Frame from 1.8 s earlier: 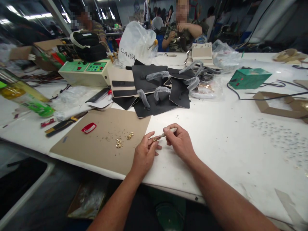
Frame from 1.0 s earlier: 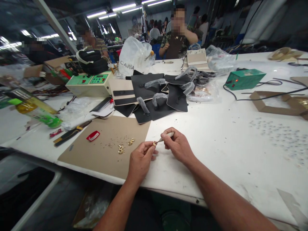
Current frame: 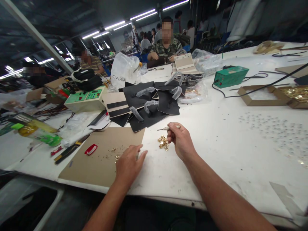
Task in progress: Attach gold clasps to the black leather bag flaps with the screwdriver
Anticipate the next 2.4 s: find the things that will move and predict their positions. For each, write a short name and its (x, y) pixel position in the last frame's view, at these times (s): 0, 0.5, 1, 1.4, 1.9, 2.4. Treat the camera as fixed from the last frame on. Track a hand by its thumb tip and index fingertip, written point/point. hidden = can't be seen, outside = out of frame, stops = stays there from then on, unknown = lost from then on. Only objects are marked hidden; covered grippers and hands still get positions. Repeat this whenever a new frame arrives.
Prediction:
small screwdriver with pale handle: (168, 128) (165, 131) (156, 140) (155, 142) (157, 142) (168, 130)
small gold clasp: hidden hidden (147, 147) (147, 148) (150, 149) (129, 150)
left hand: (144, 152)/(143, 147) (158, 148)/(160, 147) (147, 149)/(147, 147) (147, 150)/(147, 147) (149, 151)/(149, 149) (130, 151)/(129, 149)
right hand: (169, 123)/(170, 129) (164, 126)/(165, 130) (154, 137)/(157, 140) (152, 139)/(155, 142) (153, 138)/(158, 144) (168, 124)/(168, 129)

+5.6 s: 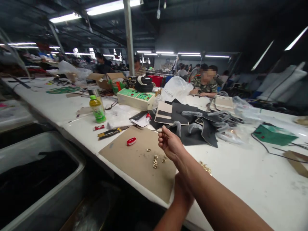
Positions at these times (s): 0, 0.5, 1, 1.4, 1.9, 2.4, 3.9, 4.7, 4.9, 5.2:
small screwdriver with pale handle: (159, 130) (218, 162) (217, 164) (216, 165) (232, 161) (235, 160) (216, 167) (214, 167) (216, 167) (219, 169)
small gold clasp: hidden (200, 166) (199, 166) (200, 167) (184, 158) hidden hidden hidden hidden hidden
right hand: (162, 125)/(161, 131) (221, 158)/(217, 163) (218, 160)/(215, 165) (217, 161)/(214, 165) (234, 156)/(230, 160) (239, 155)/(234, 159) (216, 162)/(214, 167) (212, 164)/(212, 167) (215, 165)/(213, 168) (217, 165)/(216, 170)

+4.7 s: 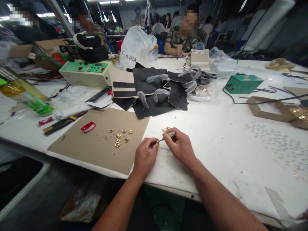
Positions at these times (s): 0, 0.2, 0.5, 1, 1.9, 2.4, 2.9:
small screwdriver with pale handle: (167, 137) (168, 136) (169, 138) (191, 124) (183, 125) (171, 133) (171, 134)
small gold clasp: (158, 141) (158, 141) (159, 142) (129, 136) hidden hidden hidden
small gold clasp: hidden hidden hidden hidden (163, 133) (158, 137) (158, 138)
left hand: (156, 144)/(159, 142) (157, 143)/(158, 142) (157, 144)/(159, 144) (127, 137)/(128, 135) (164, 134)/(163, 134) (159, 139)/(157, 138) (159, 139)/(157, 139)
right hand: (165, 134)/(165, 137) (166, 135)/(166, 138) (166, 135)/(166, 140) (196, 118)/(191, 123) (183, 120)/(180, 125) (171, 129)/(169, 133) (169, 132)/(168, 135)

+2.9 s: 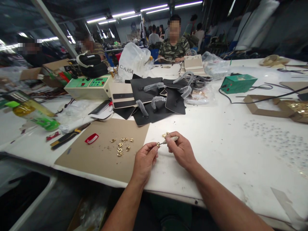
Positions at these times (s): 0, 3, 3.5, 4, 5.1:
small screwdriver with pale handle: (169, 141) (92, 136) (94, 136) (104, 123) (184, 132)
right hand: (167, 138)/(166, 141) (89, 136)/(90, 138) (92, 135)/(94, 137) (103, 121)/(108, 123) (185, 130)/(183, 130)

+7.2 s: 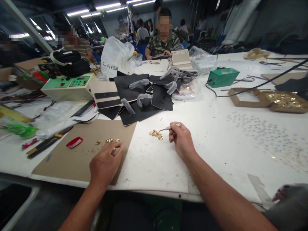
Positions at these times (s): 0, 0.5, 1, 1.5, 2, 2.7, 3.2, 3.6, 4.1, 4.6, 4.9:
small screwdriver with pale handle: (170, 127) (171, 127) (167, 130) (154, 140) (154, 141) (166, 131) (169, 128) (168, 128) (158, 137) (156, 139) (155, 140)
small gold clasp: hidden hidden (154, 140) (147, 148) (147, 149) hidden hidden hidden hidden hidden hidden
left hand: (122, 148)/(121, 144) (160, 138)/(156, 139) (153, 142)/(152, 141) (146, 150)/(143, 143) (147, 151)/(142, 141) (129, 150)/(124, 141) (143, 137)/(144, 132) (149, 133)/(150, 133) (147, 147)/(147, 145) stops
right hand: (170, 124)/(171, 127) (172, 122)/(173, 125) (167, 125)/(168, 129) (153, 138)/(155, 139) (153, 139)/(154, 141) (166, 126)/(166, 131) (170, 123)/(170, 128) (168, 123)/(168, 128) (158, 131)/(159, 136) (154, 136)/(156, 138) (153, 137)/(155, 139)

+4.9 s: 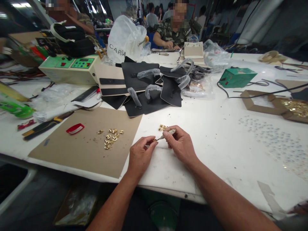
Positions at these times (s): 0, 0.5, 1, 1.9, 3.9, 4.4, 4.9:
small screwdriver with pale handle: (166, 135) (165, 135) (163, 136) (184, 122) (63, 128) (64, 127) (89, 107)
small gold clasp: (155, 140) (155, 140) (153, 139) (118, 138) hidden hidden hidden
left hand: (156, 142)/(156, 138) (156, 142)/(156, 140) (152, 141)/(153, 139) (117, 140)/(118, 138) unknown
right hand: (165, 132)/(165, 135) (164, 133)/(165, 135) (161, 138)/(160, 136) (188, 118)/(182, 121) (57, 130)/(63, 130) (56, 125)/(65, 126) (84, 96)/(97, 106)

